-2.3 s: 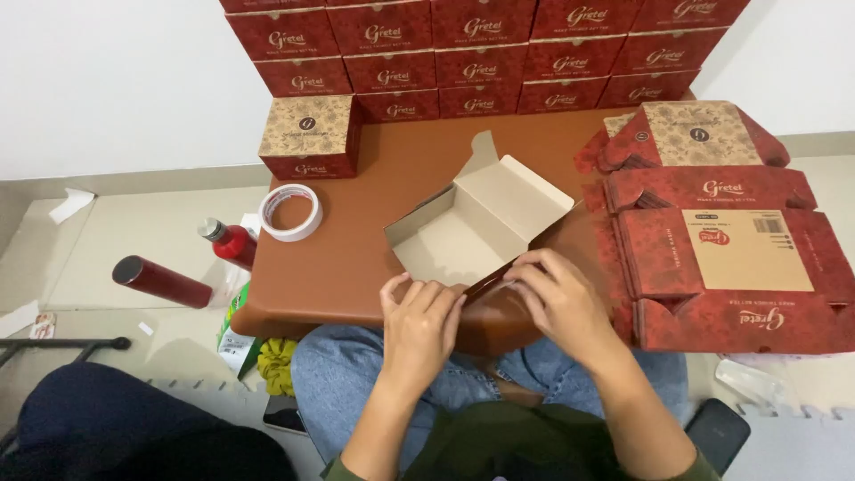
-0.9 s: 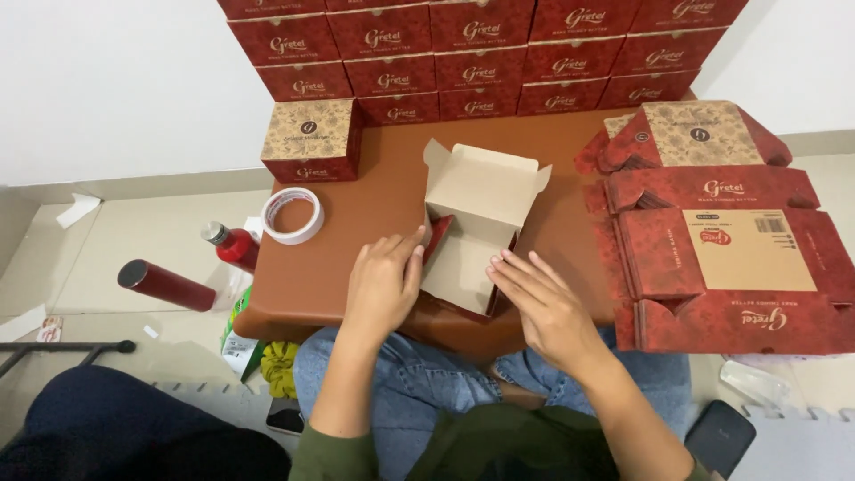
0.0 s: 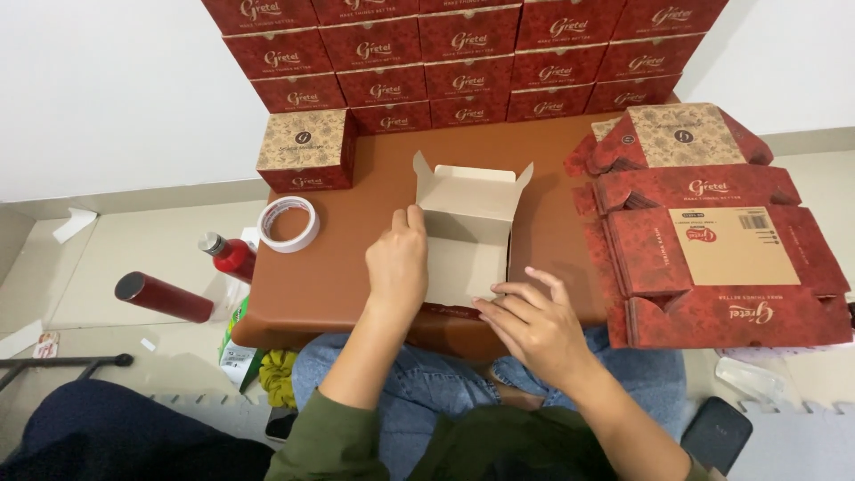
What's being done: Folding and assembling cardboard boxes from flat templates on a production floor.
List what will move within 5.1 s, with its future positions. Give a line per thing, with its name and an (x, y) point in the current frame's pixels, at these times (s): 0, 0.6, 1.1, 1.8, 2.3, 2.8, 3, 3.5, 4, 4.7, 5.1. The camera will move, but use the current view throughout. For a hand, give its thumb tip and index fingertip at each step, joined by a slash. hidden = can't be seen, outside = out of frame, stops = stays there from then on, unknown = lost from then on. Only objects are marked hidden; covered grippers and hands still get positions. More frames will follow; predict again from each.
red and tan cardboard box: (468, 243) (478, 239) (478, 225) (472, 228) (466, 227) (469, 205) (470, 201) (481, 237) (482, 263) stops
left hand: (408, 242)/(410, 216) (426, 236)/(429, 233) (437, 243)/(437, 243) (426, 244)/(420, 235) (418, 171)/(405, 175) (438, 195)/(412, 150) (440, 195)/(414, 149) (422, 213)/(411, 182) (417, 258)/(412, 223) (432, 287)/(425, 258) (431, 284)/(412, 248)
right hand: (482, 312)/(475, 302) (514, 285)/(511, 280) (464, 285)/(467, 277) (498, 258)/(507, 236) (541, 216)/(538, 199) (526, 174)/(540, 122) (518, 189)/(538, 145) (544, 208)/(545, 184) (544, 247)/(548, 212) (535, 271)/(539, 225) (538, 271)/(545, 230)

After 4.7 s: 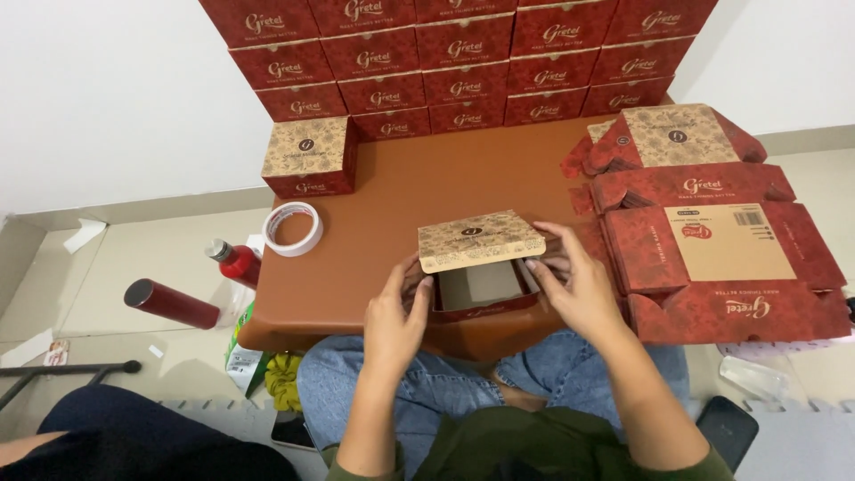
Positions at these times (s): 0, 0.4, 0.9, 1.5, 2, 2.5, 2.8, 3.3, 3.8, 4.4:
red and tan cardboard box: (481, 261) (481, 261) (482, 260) (483, 259) (481, 255) (466, 248) (463, 245) (458, 248) (460, 250) (473, 254)
left hand: (432, 284)/(425, 256) (431, 280)/(412, 247) (421, 279)/(412, 238) (429, 292)/(421, 249) (427, 285)/(430, 242) (417, 261)/(425, 217) (415, 250)/(424, 212) (411, 250)/(423, 214) (408, 263)/(423, 219) (430, 284)/(426, 264)
right hand: (532, 268)/(535, 223) (535, 268)/(541, 228) (538, 259)/(532, 223) (536, 273)/(528, 233) (541, 274)/(531, 223) (525, 259)/(513, 224) (518, 247)/(509, 217) (529, 234)/(514, 216) (530, 270)/(515, 235) (521, 290)/(519, 279)

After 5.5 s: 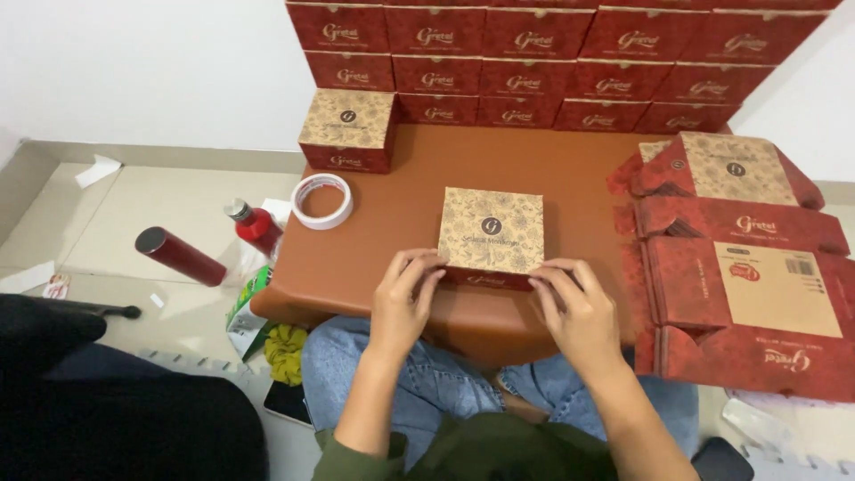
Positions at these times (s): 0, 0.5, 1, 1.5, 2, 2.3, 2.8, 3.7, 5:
red and tan cardboard box: (492, 237) (349, 104) (328, 86) (336, 94) stops
flat red cardboard box template: (759, 265) (759, 265) (759, 265) (759, 265) (759, 265) (759, 265) (759, 265) (746, 254) (704, 191)
left hand: (442, 271)/(447, 265) (294, 131)/(292, 120) (273, 107)/(271, 98) (307, 132)/(295, 112) (489, 303)/(494, 263) (507, 300)/(513, 261) (670, 299)/(661, 242) (678, 333)/(657, 245) (659, 356)/(653, 249)
right hand: (534, 282)/(533, 278) (389, 139)/(387, 133) (357, 114)/(356, 107) (380, 154)/(375, 105) (506, 301)/(507, 261) (528, 327)/(525, 285) (673, 349)/(708, 311) (691, 353)/(709, 315) (772, 243)/(760, 219)

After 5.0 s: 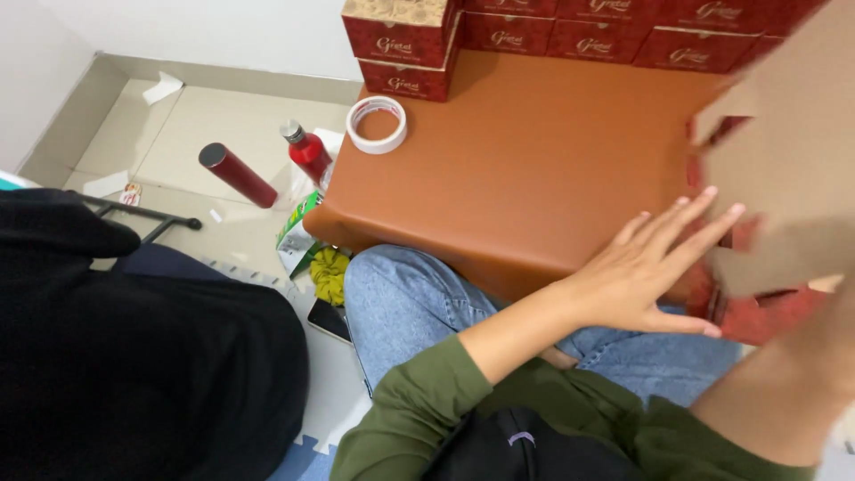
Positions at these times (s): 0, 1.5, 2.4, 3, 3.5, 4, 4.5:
flat red cardboard box template: (795, 167) (553, 194) (546, 217) (551, 225) (549, 229) (564, 236) (530, 209)
left hand: (711, 333)/(730, 216) (477, 228)/(488, 218) (470, 293)/(497, 241) (493, 210)/(471, 199) (482, 210)/(469, 195) (496, 221)/(488, 196) (481, 191)/(486, 172)
right hand: outside (525, 266)/(546, 228) (610, 322)/(618, 263) (637, 249)/(674, 211) (485, 227)/(495, 186) (596, 252)/(630, 210) (585, 260)/(601, 235)

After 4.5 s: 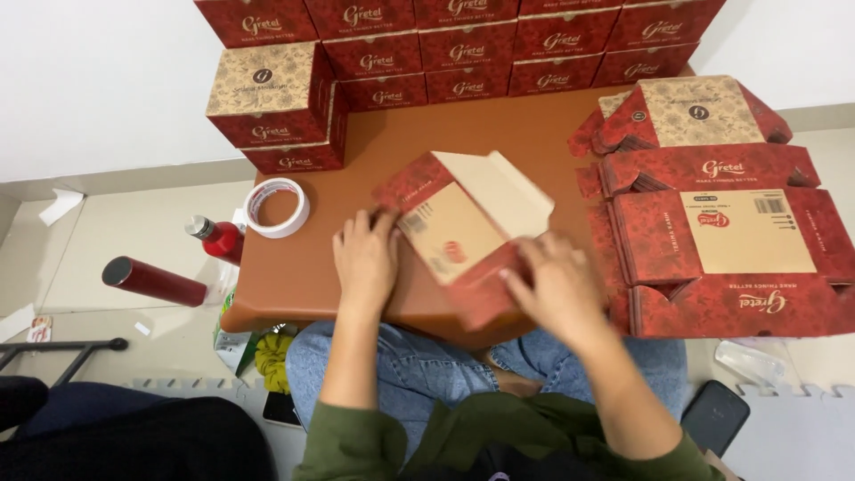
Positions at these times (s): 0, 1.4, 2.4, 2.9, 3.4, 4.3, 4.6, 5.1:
flat red cardboard box template: (462, 230) (445, 229) (430, 254) (445, 260) (434, 252) (444, 193) (446, 195) (453, 217)
left hand: (398, 235)/(398, 216) (474, 259)/(480, 228) (410, 284)/(396, 249) (404, 283)/(399, 252) (402, 278)/(399, 248) (462, 273)/(459, 242) (447, 274)/(423, 216) (448, 304)/(447, 297)
right hand: (509, 276)/(518, 248) (512, 278)/(515, 246) (453, 278)/(449, 230) (432, 199)/(448, 163) (428, 293)/(456, 223) (495, 120)/(531, 70) (519, 223)/(504, 198) (530, 300)/(514, 305)

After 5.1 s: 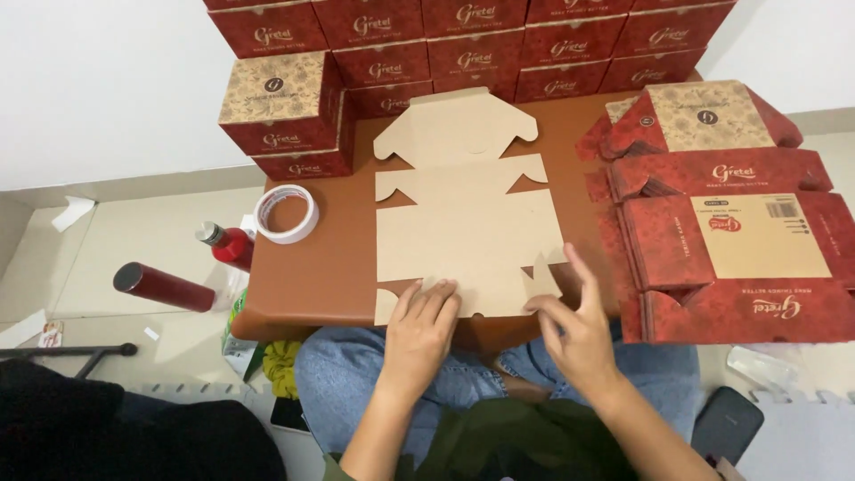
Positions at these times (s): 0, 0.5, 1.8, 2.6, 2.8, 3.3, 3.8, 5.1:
flat red cardboard box template: (466, 218) (470, 219) (453, 221) (451, 217) (452, 219) (446, 221) (446, 220) (456, 217)
left hand: (460, 305)/(459, 298) (494, 313)/(464, 297) (499, 282)/(480, 246) (507, 277)/(484, 230) (506, 278)/(484, 231) (507, 278)/(484, 231) (508, 279)/(487, 231) (434, 332)/(418, 298)
right hand: (543, 301)/(527, 307) (527, 305)/(513, 295) (505, 221)/(492, 200) (501, 195)/(489, 175) (493, 172)/(495, 164) (491, 176)/(476, 136) (454, 146)/(476, 117) (482, 333)/(489, 272)

